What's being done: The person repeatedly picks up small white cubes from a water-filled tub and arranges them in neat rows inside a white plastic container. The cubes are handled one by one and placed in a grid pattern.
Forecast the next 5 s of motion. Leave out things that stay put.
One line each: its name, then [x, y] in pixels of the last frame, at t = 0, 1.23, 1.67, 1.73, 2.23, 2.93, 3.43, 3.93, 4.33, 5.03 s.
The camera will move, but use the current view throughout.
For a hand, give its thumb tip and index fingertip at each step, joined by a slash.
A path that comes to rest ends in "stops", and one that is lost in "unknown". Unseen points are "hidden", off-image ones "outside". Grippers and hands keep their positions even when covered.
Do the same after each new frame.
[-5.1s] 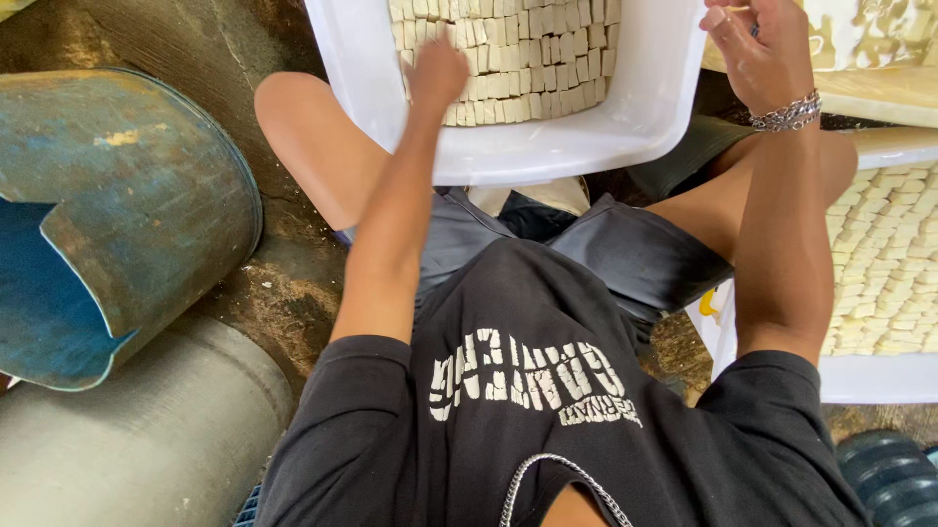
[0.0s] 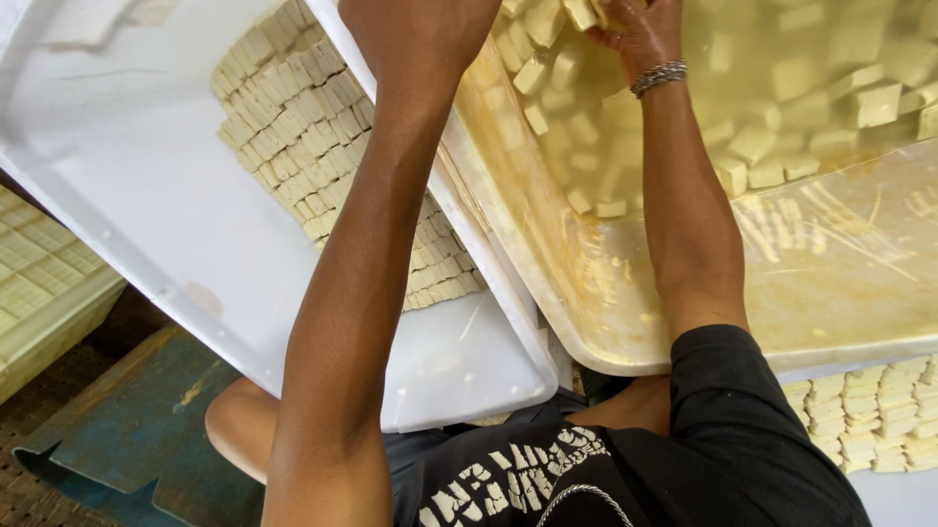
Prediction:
stack of white tofu cubes: hidden outside outside outside outside [374, 313] [386, 311] [403, 260] [395, 236] [426, 231]

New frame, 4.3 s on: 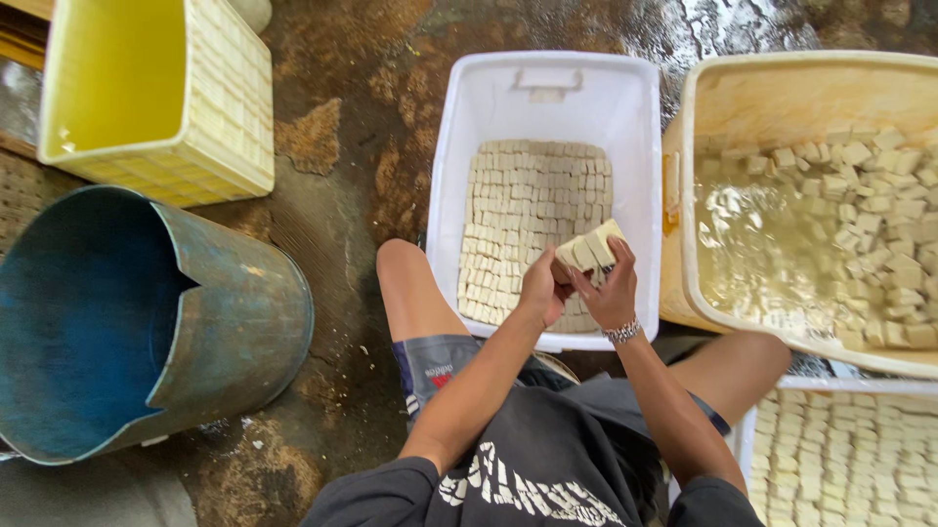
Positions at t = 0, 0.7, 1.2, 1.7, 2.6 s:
stack of white tofu cubes: [589, 247] [601, 258] [623, 268] [591, 263] [582, 178]
left hand: [550, 245]/[575, 247] [571, 237]/[585, 241] [592, 242]/[618, 252] [535, 225]/[523, 223] [442, 188]/[422, 182]
right hand: [573, 271]/[613, 241] [581, 277]/[617, 252] [595, 286]/[640, 255] [574, 276]/[611, 243] [595, 195]/[574, 185]

